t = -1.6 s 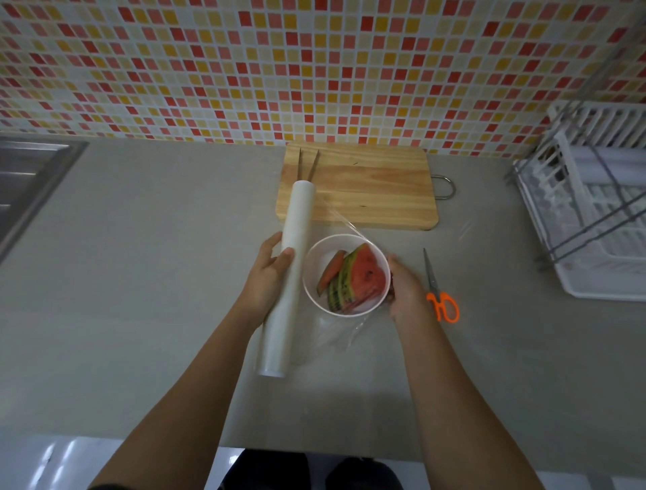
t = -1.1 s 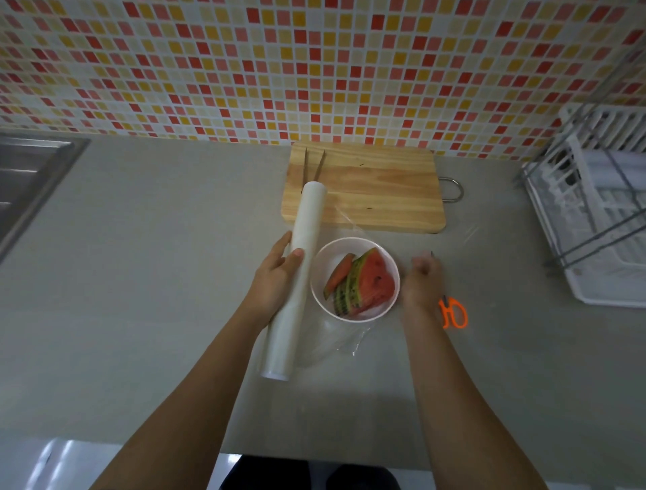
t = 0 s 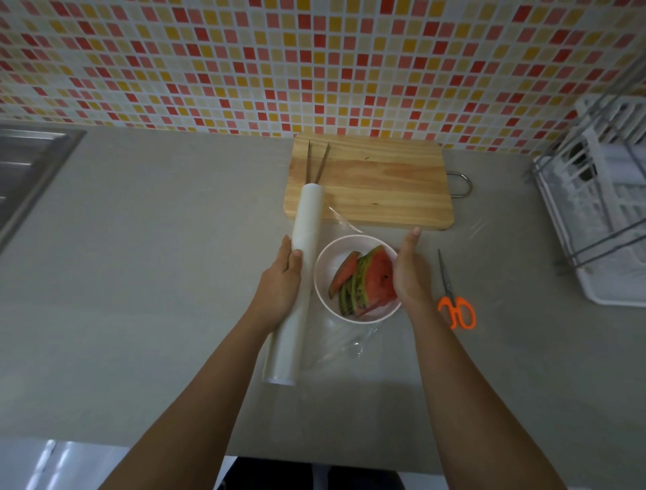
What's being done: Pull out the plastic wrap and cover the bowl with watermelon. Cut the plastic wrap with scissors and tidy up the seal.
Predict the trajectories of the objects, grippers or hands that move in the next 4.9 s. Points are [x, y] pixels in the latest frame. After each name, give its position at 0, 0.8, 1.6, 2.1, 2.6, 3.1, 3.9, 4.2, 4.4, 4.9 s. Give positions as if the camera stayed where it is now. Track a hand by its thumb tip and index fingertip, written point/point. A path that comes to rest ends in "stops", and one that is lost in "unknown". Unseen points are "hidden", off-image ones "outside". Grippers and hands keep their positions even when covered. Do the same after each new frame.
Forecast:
roll of plastic wrap: [299, 283] [292, 284] [288, 284] [294, 286] [295, 284] [291, 281] [289, 275] stops
orange-handled scissors: [450, 297] [450, 297] [450, 297] [450, 297] [453, 299] [358, 309] [295, 432] [296, 426] [295, 435] [281, 456]
left hand: [294, 248]/[284, 232] [302, 265]/[293, 271] [292, 290]/[292, 298] [288, 296]/[297, 302] [287, 294]/[298, 302] stops
right hand: [419, 228]/[381, 259] [403, 262]/[386, 264] [404, 261]/[388, 262] [440, 284]/[443, 281] [455, 302]/[469, 300] [347, 324]/[347, 308] [279, 435]/[289, 431] [278, 435]/[288, 423] [276, 444]/[287, 431] [265, 462]/[278, 447]

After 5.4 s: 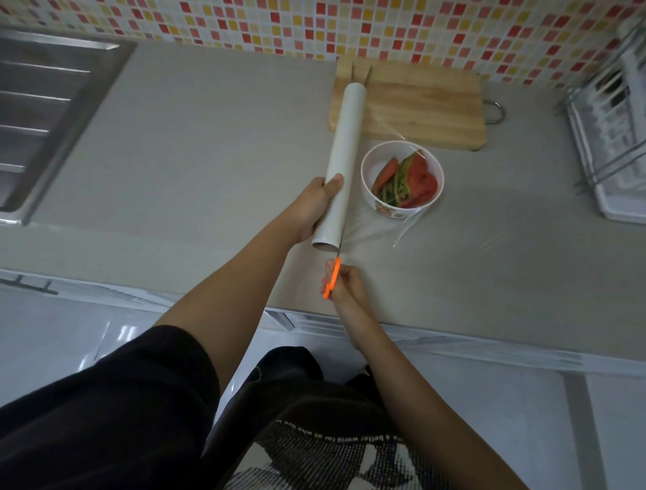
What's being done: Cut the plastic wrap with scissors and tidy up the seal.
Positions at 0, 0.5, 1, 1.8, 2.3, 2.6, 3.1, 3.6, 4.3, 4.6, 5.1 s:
roll of plastic wrap: [341, 165] [343, 165] [339, 169] [336, 172] [325, 176] [318, 177] [307, 177] [291, 171] [260, 177] [248, 175] [258, 180]
orange-handled scissors: [337, 261] [342, 259] [348, 232] [351, 193] [348, 190] [339, 184] [334, 167] [325, 147] [323, 127] [301, 170] [297, 191]
left hand: [341, 176]/[341, 189] [341, 175]/[339, 187] [338, 175]/[336, 187] [333, 177]/[334, 188] [320, 182]/[325, 192] [313, 183]/[318, 195] [302, 183]/[308, 192] [283, 176]/[291, 185] [248, 180]/[260, 193] [241, 171]/[247, 191] [248, 185]/[250, 195]
right hand: [326, 265]/[328, 270] [331, 270]/[332, 267] [336, 235]/[338, 247] [340, 192]/[333, 205] [336, 192]/[334, 205] [327, 184]/[324, 198] [325, 166]/[322, 186] [316, 145]/[312, 157] [317, 128]/[314, 136] [297, 176]/[301, 198] [291, 197]/[300, 197]

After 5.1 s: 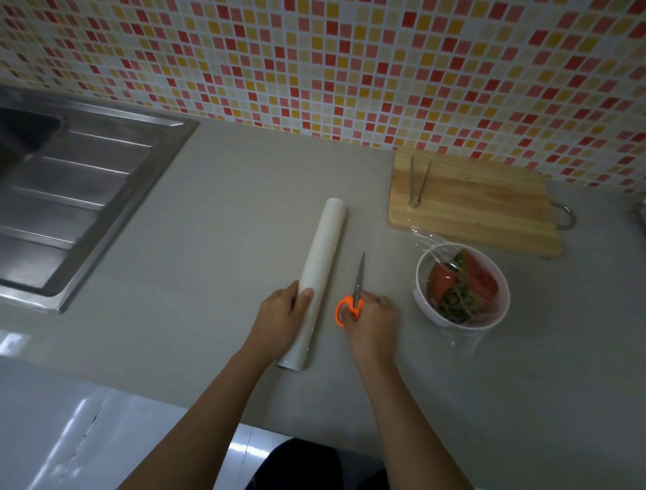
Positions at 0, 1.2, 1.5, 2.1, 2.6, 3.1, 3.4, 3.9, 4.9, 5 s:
orange-handled scissors: [356, 296] [380, 294] stops
left hand: [306, 290]/[304, 297] [384, 261]/[405, 290] [397, 261]/[410, 275] [426, 255]/[428, 275] [411, 253]/[416, 260] [429, 244]/[421, 260] [425, 242]/[424, 255] [427, 235]/[420, 249] [422, 237]/[413, 257] [423, 240]/[419, 258]
right hand: [349, 303]/[357, 302] [545, 260]/[522, 265] [509, 240]/[467, 263] [508, 245]/[472, 280] [488, 248]/[490, 257] [481, 249]/[477, 263] [481, 241]/[474, 250] [487, 235]/[477, 243] [483, 245]/[466, 252] [477, 250]/[467, 257]

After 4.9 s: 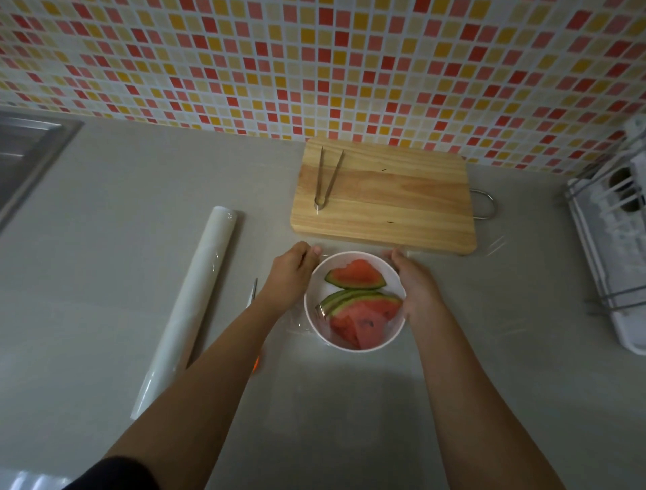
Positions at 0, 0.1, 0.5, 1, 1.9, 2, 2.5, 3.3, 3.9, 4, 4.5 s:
white bowl of watermelon slices: [355, 301] [355, 301] [356, 301] [355, 301] [355, 303] [355, 302] [357, 300] [356, 300] [370, 311] stops
left hand: [316, 246]/[310, 268] [319, 249]/[315, 270] [324, 257]/[337, 262] [320, 255]/[338, 261] [323, 270]/[335, 267] [323, 272]/[333, 268] [276, 245]/[287, 260] [309, 305]/[276, 269] [337, 285]/[328, 246] [344, 284]/[340, 248] [332, 263]/[323, 248]
right hand: [389, 248]/[373, 257] [384, 254]/[373, 262] [384, 257]/[381, 263] [459, 290]/[454, 280] [419, 256]/[365, 269] [421, 256]/[368, 275] [449, 277]/[412, 273] [425, 269]/[415, 261] [412, 290]/[408, 272] [415, 282]/[407, 260] [429, 280]/[396, 266]

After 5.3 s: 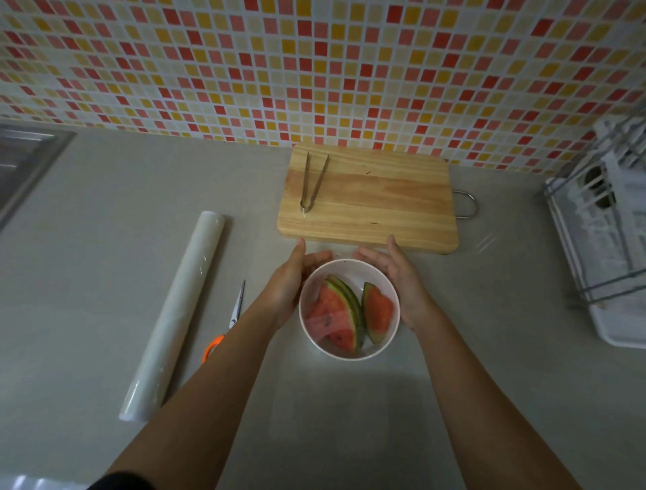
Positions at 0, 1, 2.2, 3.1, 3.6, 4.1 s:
left hand: [303, 240]/[331, 252] [317, 253]/[339, 261] [304, 253]/[331, 253] [318, 251]/[339, 284] [307, 250]/[319, 286] [301, 254]/[336, 259]
right hand: [383, 238]/[352, 251] [391, 247]/[356, 264] [400, 247]/[359, 249] [378, 245]/[358, 285] [384, 252]/[375, 289] [381, 248]/[345, 260]

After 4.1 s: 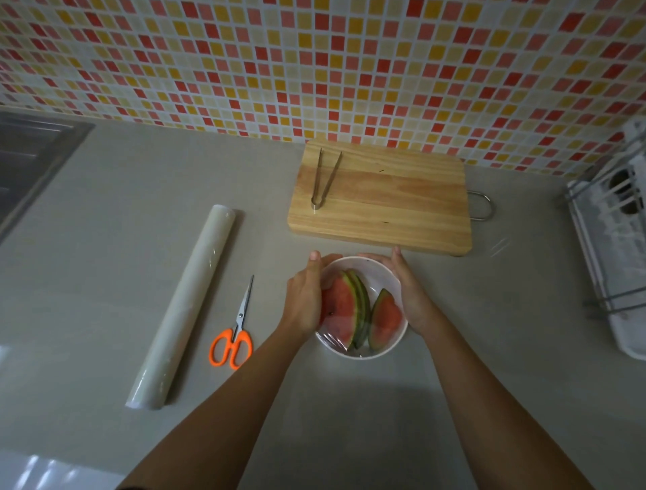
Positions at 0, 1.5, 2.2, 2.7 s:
white bowl of watermelon slices: [359, 307] [349, 305] [347, 300] [363, 283]
left hand: [310, 251]/[345, 257] [276, 318]/[285, 296] [292, 259]/[336, 270] [301, 241]/[296, 242]
right hand: [392, 247]/[355, 259] [410, 292]/[400, 276] [395, 280]/[376, 266] [428, 259]/[418, 248]

